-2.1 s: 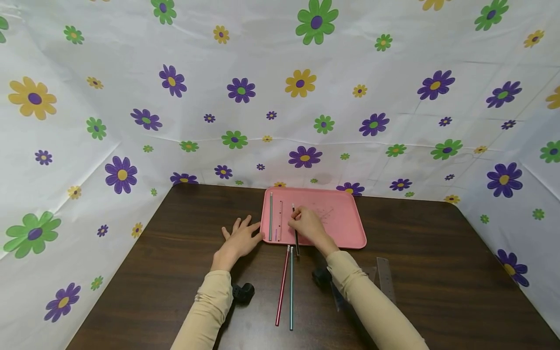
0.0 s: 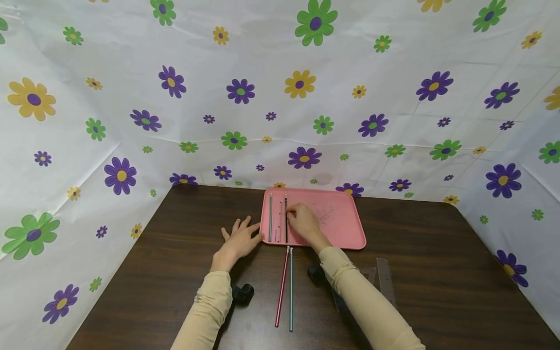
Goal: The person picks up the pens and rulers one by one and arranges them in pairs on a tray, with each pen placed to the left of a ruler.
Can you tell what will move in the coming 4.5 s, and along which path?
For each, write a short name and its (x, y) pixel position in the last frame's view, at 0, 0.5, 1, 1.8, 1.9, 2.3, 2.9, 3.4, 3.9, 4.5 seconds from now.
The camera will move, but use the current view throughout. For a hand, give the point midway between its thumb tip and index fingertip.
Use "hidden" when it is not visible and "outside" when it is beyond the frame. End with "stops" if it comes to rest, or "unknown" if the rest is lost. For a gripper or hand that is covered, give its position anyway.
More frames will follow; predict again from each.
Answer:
right hand: (291, 213) (292, 215) (295, 220) (301, 228) (302, 230) (310, 243) (319, 258) (328, 272) (333, 285) (332, 291)

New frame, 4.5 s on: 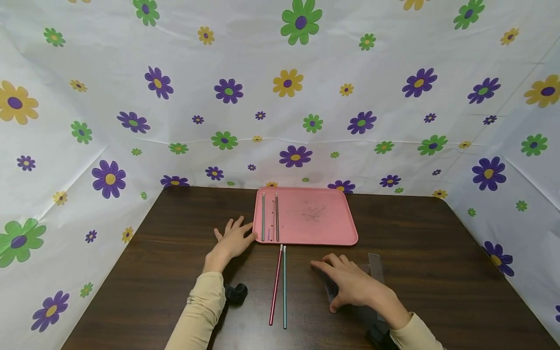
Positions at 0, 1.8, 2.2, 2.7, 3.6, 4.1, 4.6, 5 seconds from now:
clear plastic protractor: (332, 287) hidden (319, 290) (322, 295) stops

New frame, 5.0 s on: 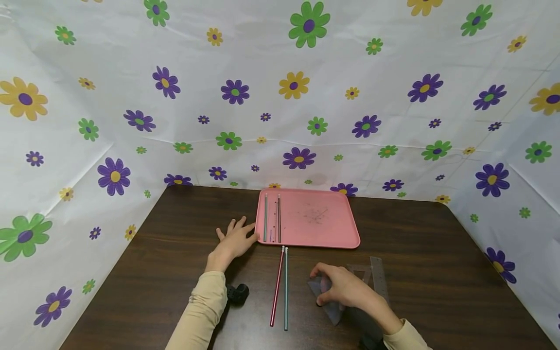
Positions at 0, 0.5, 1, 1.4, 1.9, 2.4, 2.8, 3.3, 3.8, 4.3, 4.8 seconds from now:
clear plastic protractor: (328, 298) (324, 288) (320, 269) (317, 261) (314, 250) (310, 239) (306, 232) (303, 227) (299, 226) (296, 223) (293, 223)
right hand: (318, 292) (315, 278) (316, 258) (316, 251) (314, 239) (311, 230) (309, 223) (305, 218) (302, 215) (300, 213) (296, 215)

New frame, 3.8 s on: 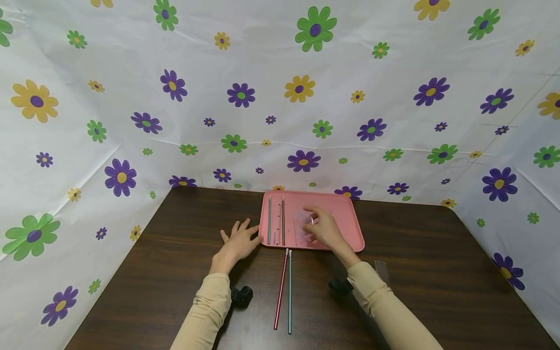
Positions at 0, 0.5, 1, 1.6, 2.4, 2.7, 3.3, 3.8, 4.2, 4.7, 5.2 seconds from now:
right hand: (307, 217) (304, 215) (301, 217) (299, 221) (296, 225) (292, 234) (285, 252) (282, 265) (280, 274) (279, 283) (281, 283)

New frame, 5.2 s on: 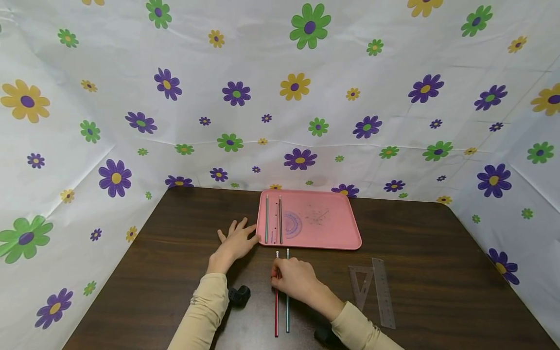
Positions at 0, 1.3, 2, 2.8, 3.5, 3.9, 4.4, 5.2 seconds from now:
red pencil: (277, 294) (283, 281) (293, 262) (303, 239) (310, 228) (310, 226) (310, 223) (306, 221)
right hand: (278, 282) (282, 268) (292, 252) (302, 238) (310, 227) (311, 225) stops

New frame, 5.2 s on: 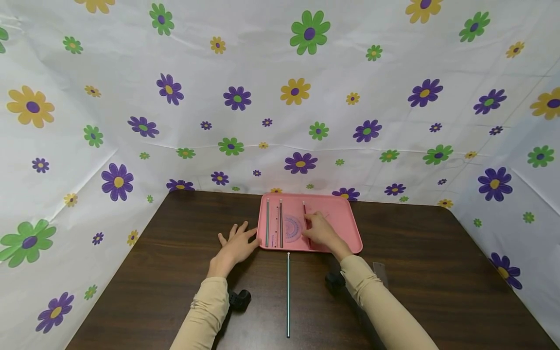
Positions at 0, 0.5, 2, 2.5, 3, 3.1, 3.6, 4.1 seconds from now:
right hand: (308, 225) (309, 225) (323, 237) (333, 244) (347, 264) (349, 267) (356, 284) (358, 288)

